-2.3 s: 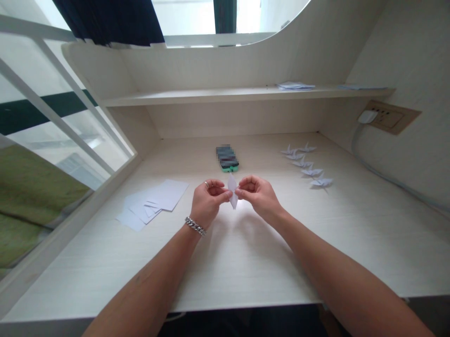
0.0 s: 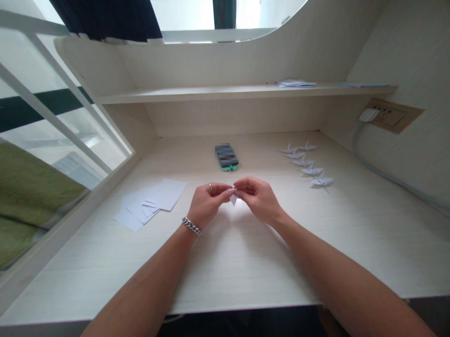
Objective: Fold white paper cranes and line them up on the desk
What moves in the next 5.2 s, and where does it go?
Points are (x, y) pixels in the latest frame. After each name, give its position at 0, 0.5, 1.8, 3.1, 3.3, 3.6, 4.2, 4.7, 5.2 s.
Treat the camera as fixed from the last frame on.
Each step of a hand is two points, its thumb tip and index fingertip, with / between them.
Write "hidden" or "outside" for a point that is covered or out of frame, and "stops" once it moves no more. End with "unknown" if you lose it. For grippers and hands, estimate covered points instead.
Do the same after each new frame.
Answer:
white paper crane: (233, 197) (232, 196) (232, 194) (230, 185) (229, 184) (229, 185) (230, 185) (232, 186) (233, 190)

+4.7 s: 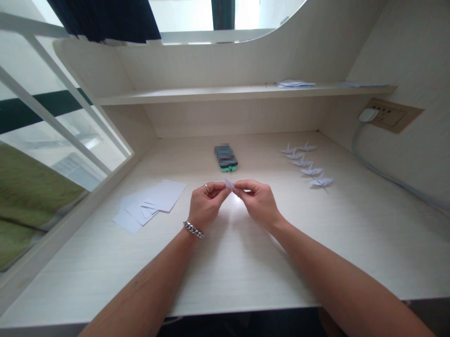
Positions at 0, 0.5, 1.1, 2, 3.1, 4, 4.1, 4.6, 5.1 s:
right hand: (233, 188)/(229, 186) (232, 189)/(233, 188) (231, 189)/(232, 188) (231, 188)/(230, 190) (228, 196)/(233, 201) (230, 196)/(234, 202) (229, 196)/(232, 201) (230, 191)/(230, 193) (233, 190)/(233, 188)

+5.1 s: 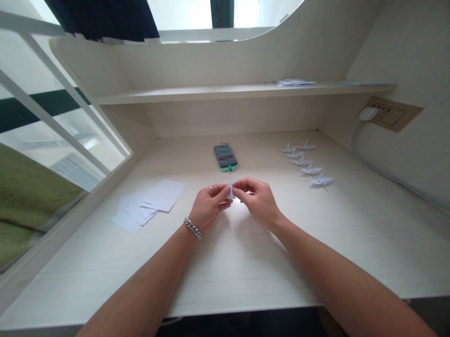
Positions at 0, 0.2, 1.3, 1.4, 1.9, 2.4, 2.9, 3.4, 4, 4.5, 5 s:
right hand: (233, 189)/(233, 187) (232, 189)/(232, 187) (232, 192)/(234, 192) (232, 192)/(234, 192) (232, 192)/(233, 192) (235, 190)/(234, 191) (235, 196)/(233, 197) stops

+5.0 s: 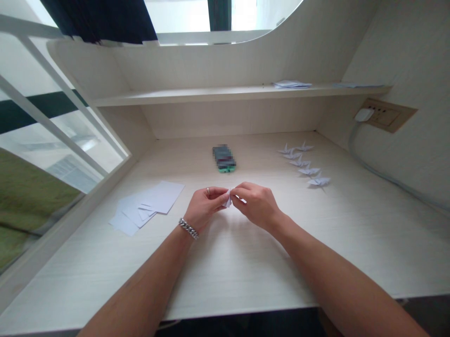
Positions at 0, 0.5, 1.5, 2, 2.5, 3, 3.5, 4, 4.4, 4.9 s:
left hand: (233, 196)/(231, 194) (230, 192)/(224, 185) (231, 192)/(222, 187) (229, 191)/(219, 186) (230, 190)/(221, 181) (232, 192)/(223, 183) (233, 194)/(224, 184) (233, 195)/(224, 192) (233, 193)/(225, 197) (233, 191)/(230, 195)
right hand: (233, 195)/(232, 200) (232, 194)/(226, 194) (229, 194)/(229, 197) (229, 194)/(228, 199) (229, 191)/(229, 196) (233, 190)/(233, 196) (233, 191)/(233, 198) (232, 187)/(233, 191) (230, 191)/(231, 197) (231, 189)/(231, 195)

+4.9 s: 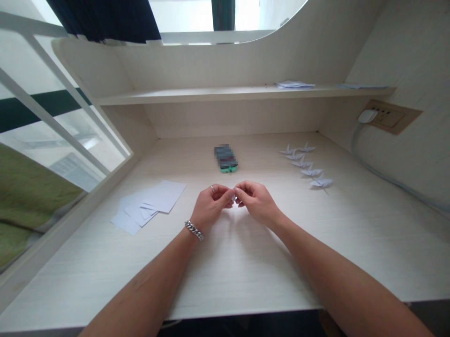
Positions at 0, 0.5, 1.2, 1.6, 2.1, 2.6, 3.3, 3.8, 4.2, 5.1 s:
right hand: (234, 189)/(233, 194) (235, 186)/(236, 192) (237, 185)/(237, 191) (236, 193)/(235, 192) (239, 198)/(237, 204) (232, 197)/(235, 206) (239, 188)/(238, 195) (237, 189)/(239, 198) (237, 191)/(238, 197) (242, 186)/(240, 193)

